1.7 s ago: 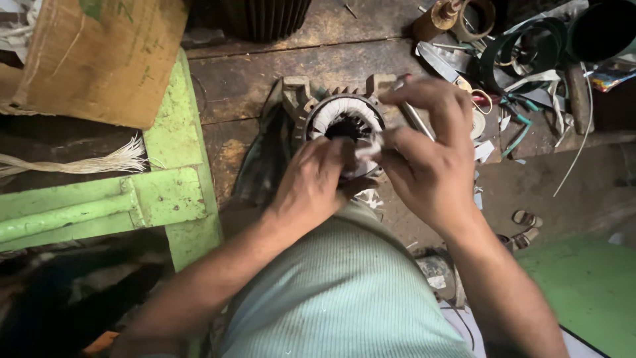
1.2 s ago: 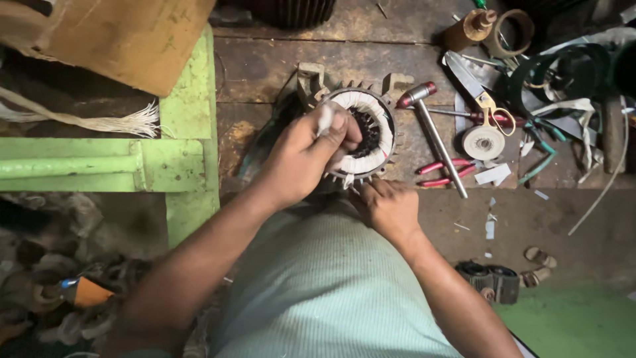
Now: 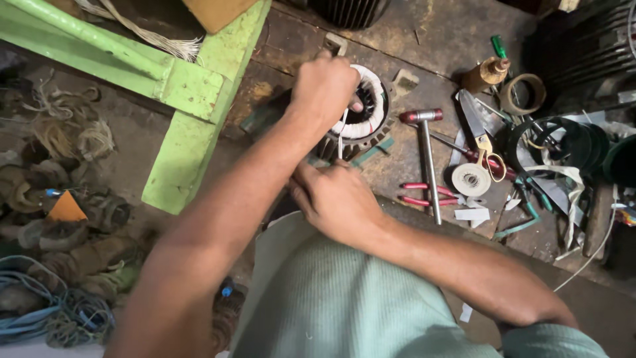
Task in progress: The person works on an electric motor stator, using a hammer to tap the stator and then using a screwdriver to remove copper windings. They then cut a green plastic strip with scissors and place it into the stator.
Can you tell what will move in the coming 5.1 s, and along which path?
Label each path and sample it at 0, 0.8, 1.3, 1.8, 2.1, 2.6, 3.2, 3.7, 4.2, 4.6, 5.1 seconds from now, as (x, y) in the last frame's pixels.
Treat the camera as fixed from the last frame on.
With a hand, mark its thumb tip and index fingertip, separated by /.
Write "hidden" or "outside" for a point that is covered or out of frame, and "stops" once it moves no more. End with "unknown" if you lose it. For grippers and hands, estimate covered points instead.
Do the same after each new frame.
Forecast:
white cotton binding tape strip: (341, 144) (334, 162) (323, 145) (322, 162) (341, 122) (323, 115) (356, 131) (342, 142) (344, 161) (352, 142) (367, 144)
left hand: (352, 103)/(340, 86) (338, 131)/(329, 131) (332, 173)/(327, 170) (323, 146)/(322, 137) (340, 129)/(352, 124) (305, 93)/(312, 78) (336, 108)/(320, 110) (336, 153)/(350, 164) (341, 211)/(332, 191) (343, 176)/(348, 149) (321, 158)/(334, 141)
right hand: (293, 189)/(297, 176) (317, 239)/(324, 223) (341, 176)/(339, 160) (335, 165)/(331, 149) (356, 157)/(344, 140) (400, 167)/(399, 163) (364, 198)/(369, 196) (386, 199)/(358, 195) (353, 177)/(342, 162) (358, 178)/(365, 165) (376, 147)/(387, 150)

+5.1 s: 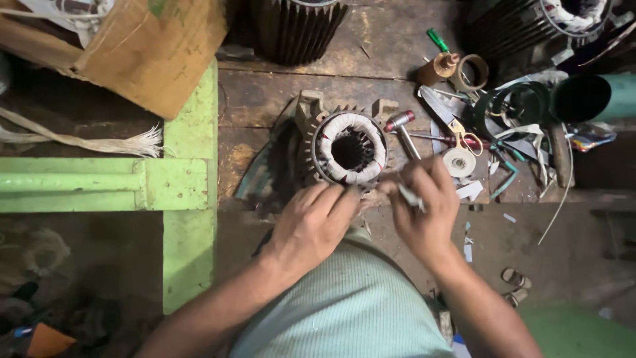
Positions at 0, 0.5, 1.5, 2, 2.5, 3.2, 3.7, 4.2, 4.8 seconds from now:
white cotton binding tape strip: (383, 184) (341, 192) (347, 173) (341, 172) (352, 163) (318, 194) (303, 210) (198, 256) (248, 174)
brass-handled scissors: (454, 125) (454, 125) (446, 125) (427, 208) (358, 195) (373, 197) (350, 194) (454, 151) (445, 115)
left hand: (347, 213)/(353, 194) (304, 216)/(298, 210) (348, 202)/(337, 190) (346, 189)/(335, 170) (340, 205)/(343, 179) (343, 180)/(335, 175) (329, 216)/(314, 193) (225, 226)/(216, 229) (259, 246)/(244, 226)
right hand: (389, 182)/(402, 183) (400, 179)/(406, 170) (451, 145)/(464, 141) (477, 217)/(431, 232) (406, 206)/(383, 223) (422, 192)/(394, 230) (400, 192)/(377, 224) (462, 175)/(467, 171) (443, 194)/(445, 186)

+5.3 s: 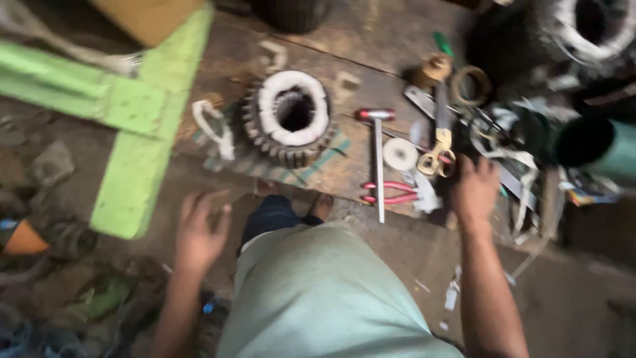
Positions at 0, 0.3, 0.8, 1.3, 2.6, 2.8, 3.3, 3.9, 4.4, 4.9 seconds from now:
long red-handled screwdriver: (456, 167) (472, 175) (479, 204) (425, 170) (455, 129) (351, 91) (401, 129) (357, 121) (376, 175) (307, 137)
left hand: (227, 209)/(221, 193) (238, 200)/(233, 182) (298, 158)/(298, 64) (298, 164)/(307, 73) (301, 161)/(307, 78) (298, 166)/(307, 80) (300, 162)/(308, 78) (298, 165)/(311, 85) (304, 118)/(312, 78) (318, 84)/(330, 85)
right hand: (461, 175)/(461, 152) (480, 191)/(495, 177) (565, 282)/(532, 229) (491, 237)/(456, 185) (557, 176)/(491, 123) (427, 120)/(352, 90) (504, 185)/(419, 126) (369, 141)/(354, 106) (468, 254)/(409, 169) (319, 160)/(332, 126)

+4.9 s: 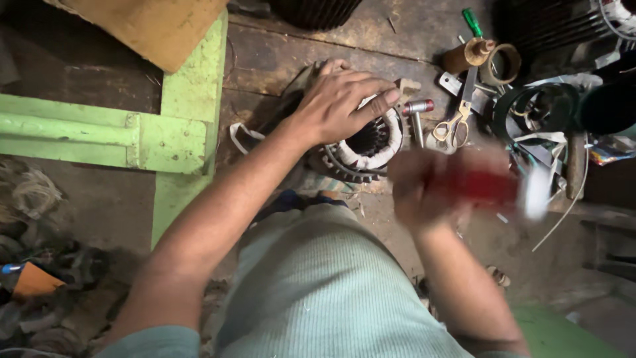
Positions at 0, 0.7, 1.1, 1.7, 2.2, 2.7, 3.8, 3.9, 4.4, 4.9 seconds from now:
finned electric motor stator: (362, 134) (363, 133) (353, 128) (361, 133) (359, 136) (361, 133) (363, 124) (363, 122) (360, 118) (361, 128)
long red-handled screwdriver: (452, 184) (430, 200) (406, 113) (468, 207) (500, 170) (536, 144) (579, 100) (541, 87) outside (389, 93)
left hand: (392, 98)/(387, 89) (390, 91)/(390, 83) (385, 104)/(395, 88) (373, 79)/(386, 82) (384, 96)/(384, 105) (382, 92)/(383, 103) (341, 78)/(349, 66) (326, 99)/(321, 82) (356, 123)/(335, 96) (354, 142)/(340, 114)
right hand: (478, 209)/(454, 159) (438, 237)/(425, 176) (389, 138)/(409, 103) (536, 255)/(473, 184) (560, 183)/(497, 164) (599, 157)/(515, 149) (598, 110)/(537, 120) outside/(588, 114) (531, 13)/outside (454, 147)/(465, 119)

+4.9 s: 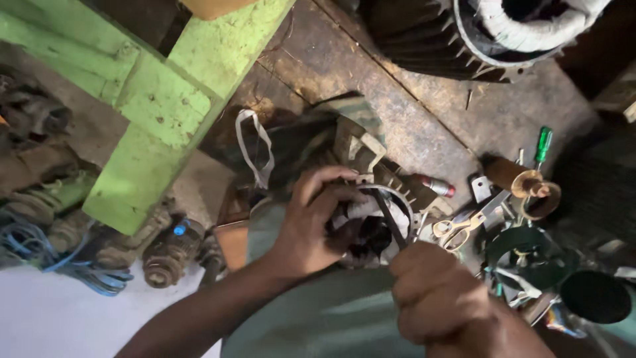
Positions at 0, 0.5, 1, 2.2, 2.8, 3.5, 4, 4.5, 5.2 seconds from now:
finned electric motor stator: (368, 221) (369, 218) (367, 221) (365, 222) (362, 217) (363, 213) (363, 213) (364, 218) (347, 273)
long red-handled screwdriver: (412, 259) (495, 332) (519, 332) (575, 307) (470, 236) (449, 220) stops
left hand: (353, 226)/(356, 197) (359, 214)/(351, 193) (356, 211)/(351, 193) (349, 221)/(341, 205) (355, 229)/(366, 195) (285, 218)/(295, 180) (227, 221)/(233, 198) (309, 177)/(325, 142) (339, 267)/(380, 250)
right hand: outside/(465, 344) (504, 272)/(512, 287) (553, 303)/(546, 296) (594, 338)/(551, 288) (455, 239)/(471, 239) (395, 231)/(407, 216) (376, 258)/(391, 255) (297, 228)/(348, 220) (304, 309)/(348, 278)

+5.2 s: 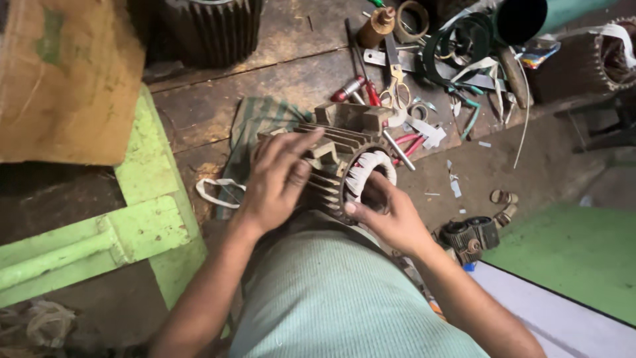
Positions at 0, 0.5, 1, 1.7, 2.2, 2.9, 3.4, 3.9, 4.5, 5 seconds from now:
finned electric motor stator: (336, 169) (343, 170) (380, 189) (379, 181) (260, 191) (288, 149) (306, 147) (294, 154) (304, 152) (313, 158)
left hand: (310, 162)/(321, 129) (348, 198)/(359, 173) (316, 149)/(311, 164) (342, 167)/(338, 153) (211, 229)/(199, 209) (320, 169)/(300, 138) (285, 110)/(288, 95) (264, 168)/(244, 153) (313, 205)/(302, 157) (307, 204)/(312, 177)
right hand: (339, 215)/(352, 178) (389, 183)/(373, 183) (419, 212)/(409, 208) (418, 207)/(409, 205) (301, 165)/(294, 172) (341, 84)/(313, 103) (367, 114)/(352, 86) (258, 85)/(240, 68) (354, 153)/(322, 148) (363, 154)/(331, 158)

